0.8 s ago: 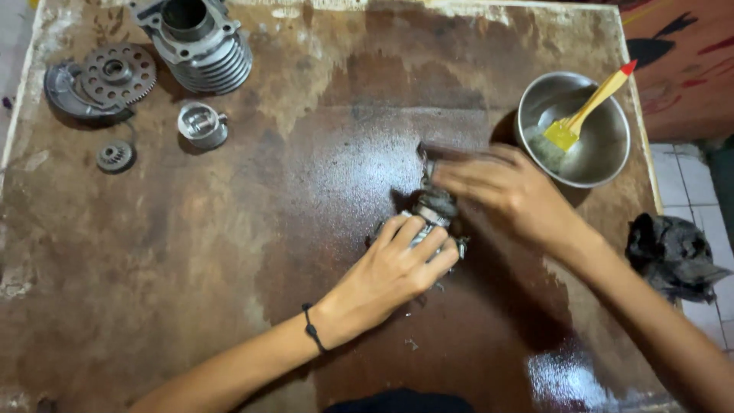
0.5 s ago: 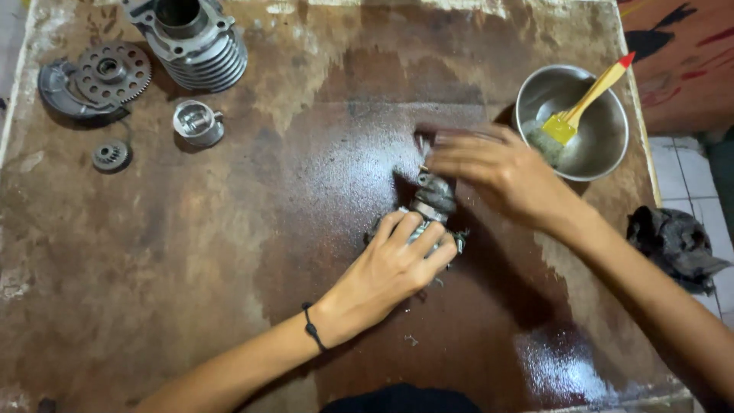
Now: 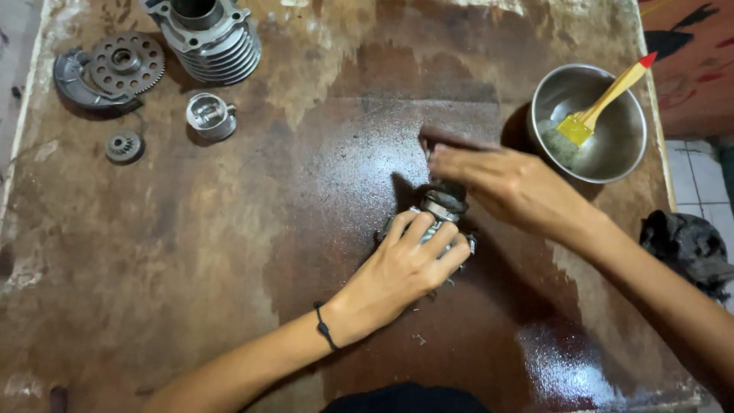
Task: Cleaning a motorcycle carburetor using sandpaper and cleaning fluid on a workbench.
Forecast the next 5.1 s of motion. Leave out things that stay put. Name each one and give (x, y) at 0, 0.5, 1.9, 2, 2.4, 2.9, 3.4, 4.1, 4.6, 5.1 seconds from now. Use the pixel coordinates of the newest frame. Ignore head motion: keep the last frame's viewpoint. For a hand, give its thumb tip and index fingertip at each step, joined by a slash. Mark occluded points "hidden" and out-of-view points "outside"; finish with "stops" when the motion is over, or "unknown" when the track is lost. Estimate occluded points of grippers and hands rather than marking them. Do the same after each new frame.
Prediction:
dark brown folded sandpaper: (454, 142) (467, 145) (456, 146) (461, 146) (463, 161) (457, 185) (457, 172) (454, 178) (460, 194) (455, 215)
left hand: (440, 262)/(461, 245) (442, 258)/(459, 241) (449, 257)/(464, 239) (449, 258)/(464, 239) (449, 258)/(458, 241) (457, 262)/(458, 244) (457, 263)/(459, 246) (459, 260)/(464, 240) (461, 266)/(461, 255) (438, 277)/(440, 261)
right hand: (468, 188)/(438, 166) (474, 196)/(448, 162) (472, 181)/(453, 158) (485, 179)/(453, 162) (491, 187)/(467, 182) (469, 198)/(457, 169) (478, 189)/(465, 171) (459, 180)/(468, 197) (473, 191)/(473, 207) (434, 224)/(441, 221)

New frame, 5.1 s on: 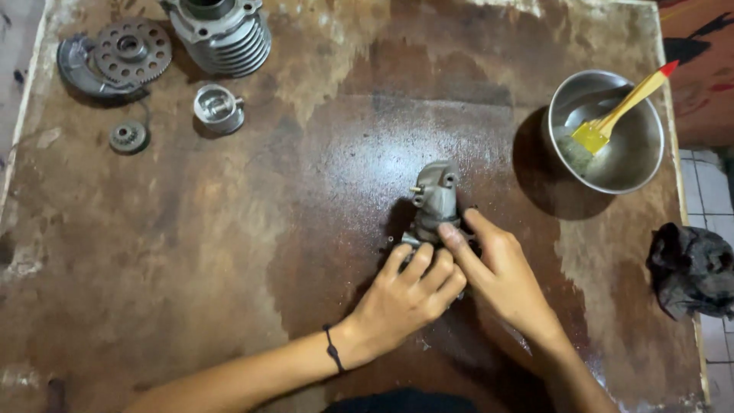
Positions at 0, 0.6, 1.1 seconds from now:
dark brown folded sandpaper: (466, 225) (473, 201) (461, 206)
left hand: (445, 287)/(449, 270) (442, 259)/(453, 219) (439, 252)/(452, 219)
right hand: (444, 233)/(451, 230) (456, 237)/(469, 203) (458, 238)/(456, 205)

